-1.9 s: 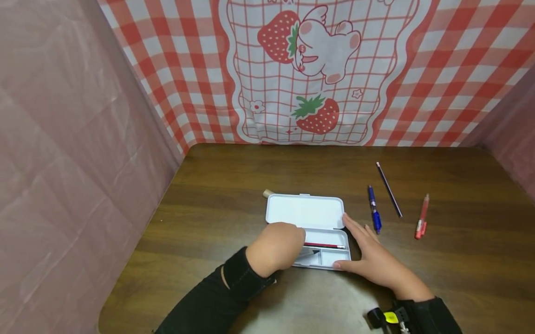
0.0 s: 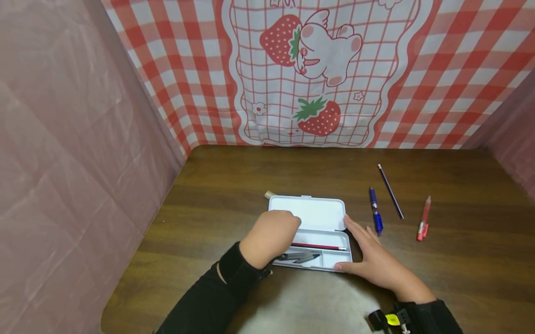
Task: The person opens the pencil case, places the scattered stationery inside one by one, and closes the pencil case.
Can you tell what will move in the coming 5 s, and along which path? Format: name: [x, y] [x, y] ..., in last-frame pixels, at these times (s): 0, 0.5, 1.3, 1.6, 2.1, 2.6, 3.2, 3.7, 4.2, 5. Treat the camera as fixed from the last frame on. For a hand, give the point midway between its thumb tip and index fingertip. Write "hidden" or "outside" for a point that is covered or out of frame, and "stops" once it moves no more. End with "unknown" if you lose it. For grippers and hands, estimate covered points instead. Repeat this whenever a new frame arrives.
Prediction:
beige eraser: [269, 195] hidden hidden hidden [267, 190] [274, 195] [282, 199] [314, 227] [331, 248] [340, 258]
left hand: [296, 231] [277, 203] [279, 190] [279, 193] [271, 188] [278, 196] [285, 201] [314, 227] [330, 248] [340, 258]

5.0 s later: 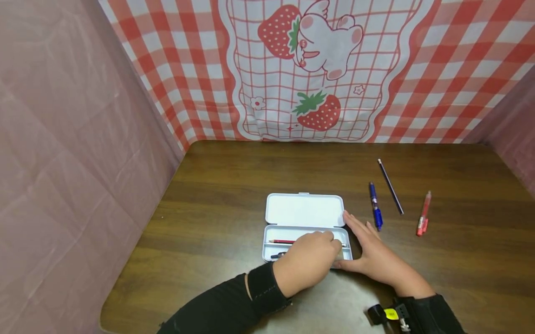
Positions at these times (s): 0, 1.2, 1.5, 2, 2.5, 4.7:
left hand: [339, 254] [341, 259] [321, 244] [266, 227] [270, 234] [272, 231]

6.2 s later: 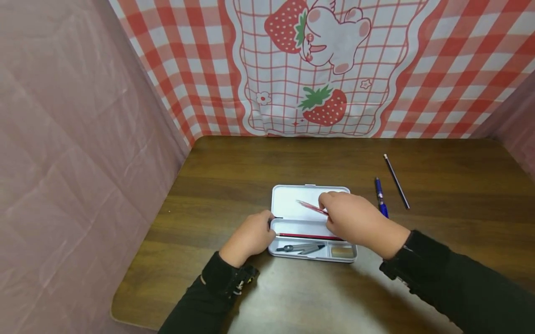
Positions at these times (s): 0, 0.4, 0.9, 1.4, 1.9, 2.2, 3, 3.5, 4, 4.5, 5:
red pen: [321, 211] [308, 220] [304, 231] [304, 231] [305, 232] [307, 232] [314, 234] stops
blue pen: [381, 200] [381, 200] [381, 200] [381, 200] [381, 200] [381, 200] [380, 194] [379, 190] [378, 194] [375, 195] [360, 194]
right hand: [327, 219] [318, 227] [318, 237] [316, 235] [318, 237] [318, 233] [373, 193] [385, 200] [383, 210] [381, 212] [366, 209]

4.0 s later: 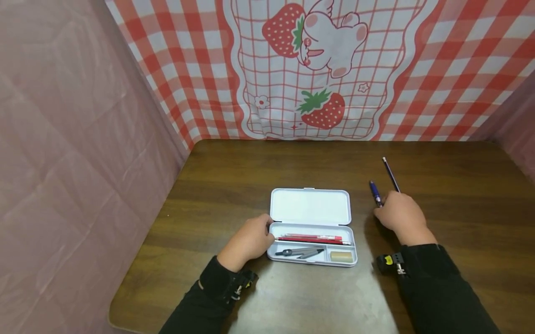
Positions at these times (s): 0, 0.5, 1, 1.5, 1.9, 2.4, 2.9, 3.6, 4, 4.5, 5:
blue pen: [377, 197] [373, 198] [358, 197] [340, 200] [325, 207] [316, 219] [312, 226] [313, 232] stops
right hand: [382, 213] [379, 215] [365, 212] [349, 217] [340, 220] [334, 229] [329, 235] [326, 235] [334, 215] [358, 191] [386, 167]

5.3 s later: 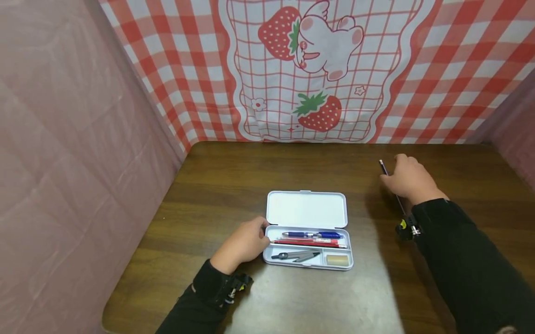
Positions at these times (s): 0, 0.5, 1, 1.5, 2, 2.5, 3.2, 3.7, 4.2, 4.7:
dark blue pencil: [390, 184] [385, 178] [382, 180] [371, 189] [369, 187] [351, 192] [322, 199] [304, 223] [303, 230] [300, 238]
right hand: [392, 170] [393, 193] [392, 194] [374, 189] [370, 189] [355, 197] [335, 210] [317, 227] [315, 235] [315, 239]

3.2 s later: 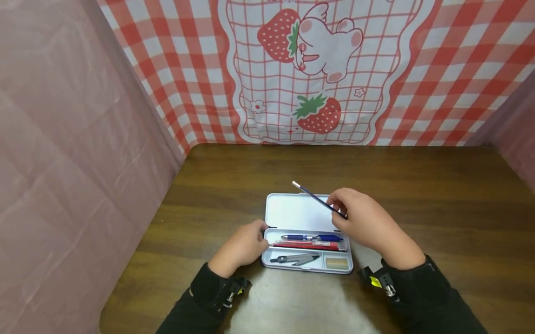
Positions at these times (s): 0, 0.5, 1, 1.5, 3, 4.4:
dark blue pencil: [322, 201] [304, 225] [302, 232] [300, 241] [303, 237] [308, 235]
left hand: [272, 236] [272, 236] [272, 236] [272, 236] [272, 236] [277, 248]
right hand: [335, 212] [317, 230] [315, 237] [315, 242] [321, 235] [346, 211]

